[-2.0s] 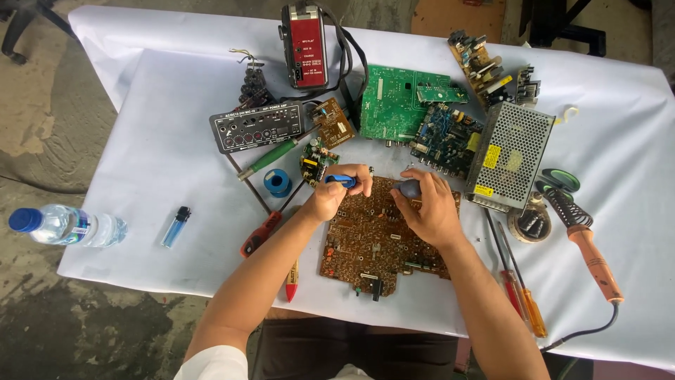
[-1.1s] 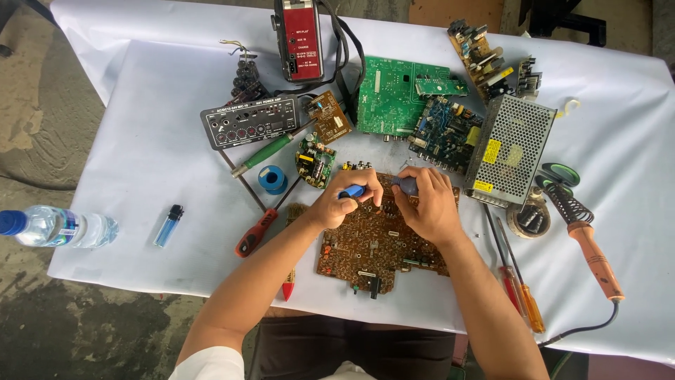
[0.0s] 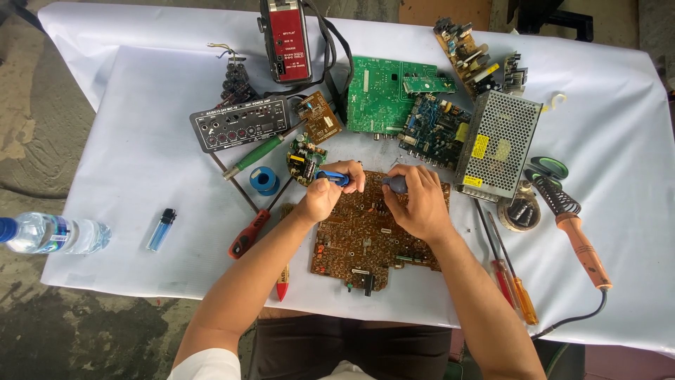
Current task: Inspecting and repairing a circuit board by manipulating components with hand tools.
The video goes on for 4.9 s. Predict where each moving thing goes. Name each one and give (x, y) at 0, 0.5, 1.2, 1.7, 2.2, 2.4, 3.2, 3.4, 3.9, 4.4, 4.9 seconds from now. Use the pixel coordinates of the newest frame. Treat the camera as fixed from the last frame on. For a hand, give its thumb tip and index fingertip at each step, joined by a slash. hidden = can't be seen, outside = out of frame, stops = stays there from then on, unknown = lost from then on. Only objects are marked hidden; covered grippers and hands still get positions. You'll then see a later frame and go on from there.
gray-handled hand tool: (395, 184) (401, 182) (405, 180) (405, 178) (404, 178) (401, 177) (411, 172) stops
left hand: (324, 183)/(362, 189) (329, 201)/(371, 201) (330, 205)/(368, 199) (329, 203)/(370, 201) (329, 203)/(367, 195) (330, 196)/(368, 194) (337, 187)/(377, 181) (339, 179)/(383, 168) (329, 189)/(372, 164) (322, 193)/(372, 169) (327, 192)/(375, 177)
right hand: (386, 186)/(391, 176) (393, 185)/(398, 174) (396, 185)/(401, 172) (392, 182)/(402, 168) (389, 183)/(403, 171) (388, 182)/(400, 169) (396, 176)/(411, 164) (395, 175)/(410, 163) (392, 174)/(406, 162) (396, 173)/(412, 160) (392, 176)/(405, 161)

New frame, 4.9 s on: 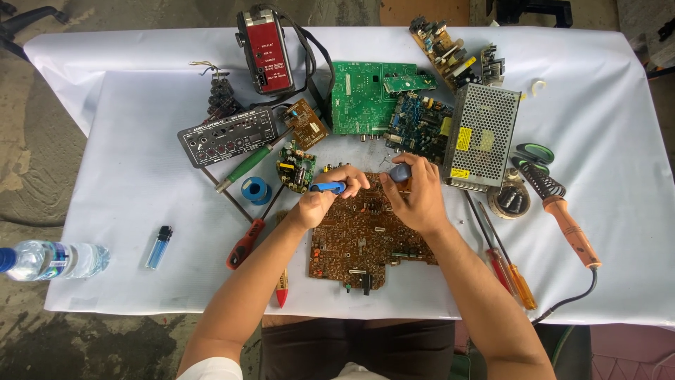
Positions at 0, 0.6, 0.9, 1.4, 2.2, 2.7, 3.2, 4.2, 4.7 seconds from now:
blue desoldering pump: (331, 187) (333, 188) (331, 187) (333, 189) (336, 191) (335, 192) (319, 186) (320, 166) (326, 166)
gray-handled hand tool: (400, 172) (398, 173) (398, 173) (403, 173) (402, 175) (398, 180) (385, 183) stops
left hand: (317, 202)/(365, 182) (318, 198)/(368, 182) (316, 197)/(365, 182) (318, 203)/(367, 187) (320, 205)/(371, 184) (322, 209)/(371, 186) (305, 195)/(350, 193) (317, 166)/(345, 156) (342, 171)/(328, 145)
right hand: (383, 179)/(393, 164) (381, 177)/(392, 162) (381, 178)/(391, 162) (390, 180)/(394, 164) (390, 183)/(395, 164) (387, 188)/(391, 172) (374, 189)/(380, 176) (371, 195)/(375, 180) (372, 194)/(376, 179)

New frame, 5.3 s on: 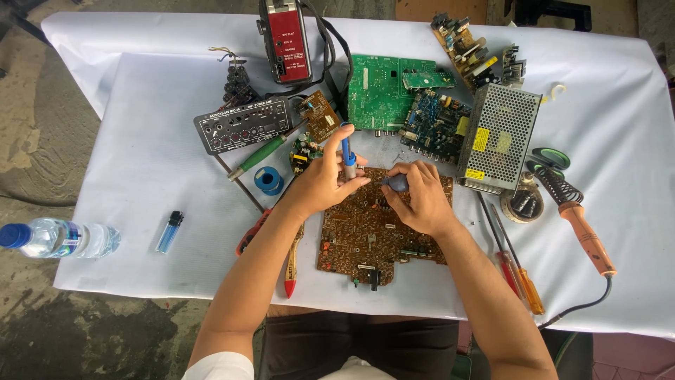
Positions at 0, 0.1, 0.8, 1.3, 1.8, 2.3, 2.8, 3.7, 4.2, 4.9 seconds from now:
left hand: (362, 180)/(350, 129) (363, 178)/(352, 132) (356, 169)/(347, 131) (363, 167)/(351, 126) (368, 169)/(350, 139) (365, 172)/(354, 146) (367, 174)/(353, 143) (371, 177)/(360, 144) stops

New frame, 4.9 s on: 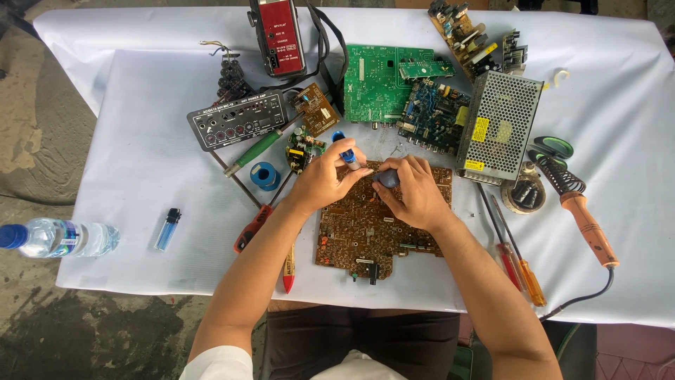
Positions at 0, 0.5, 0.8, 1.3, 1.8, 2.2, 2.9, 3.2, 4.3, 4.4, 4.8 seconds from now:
left hand: (364, 172)/(354, 139) (363, 170)/(356, 138) (362, 167)/(354, 139) (363, 174)/(359, 141) (362, 172)/(357, 140) (365, 176)/(362, 143) (365, 176)/(366, 147) (365, 178)/(366, 149) (355, 169)/(352, 139) stops

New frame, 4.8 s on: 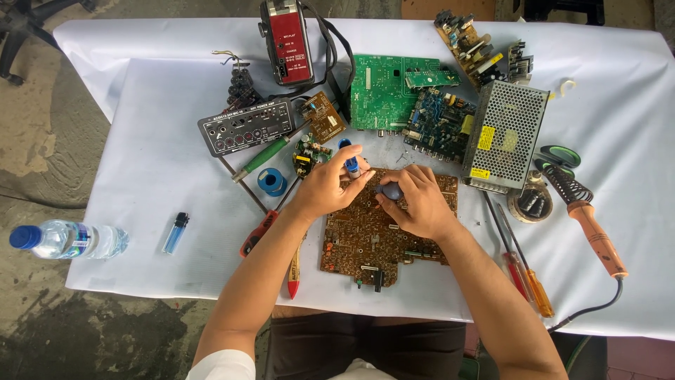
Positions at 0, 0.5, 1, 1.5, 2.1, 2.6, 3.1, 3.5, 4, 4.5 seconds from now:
right hand: (380, 195)/(382, 182) (379, 199)/(380, 184) (376, 202)/(378, 186) (375, 206)/(379, 186) stops

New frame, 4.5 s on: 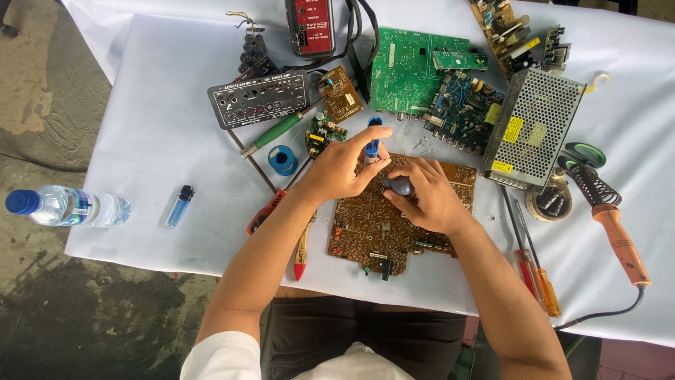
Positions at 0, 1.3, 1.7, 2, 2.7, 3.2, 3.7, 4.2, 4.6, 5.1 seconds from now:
left hand: (381, 163)/(391, 136) (372, 160)/(384, 129) (375, 157)/(385, 130) (373, 156)/(382, 121) (374, 155)/(382, 117) (373, 156)/(381, 116) (374, 155)/(383, 118) (376, 156)/(387, 120) (375, 157)/(386, 123) (370, 156)/(382, 126)

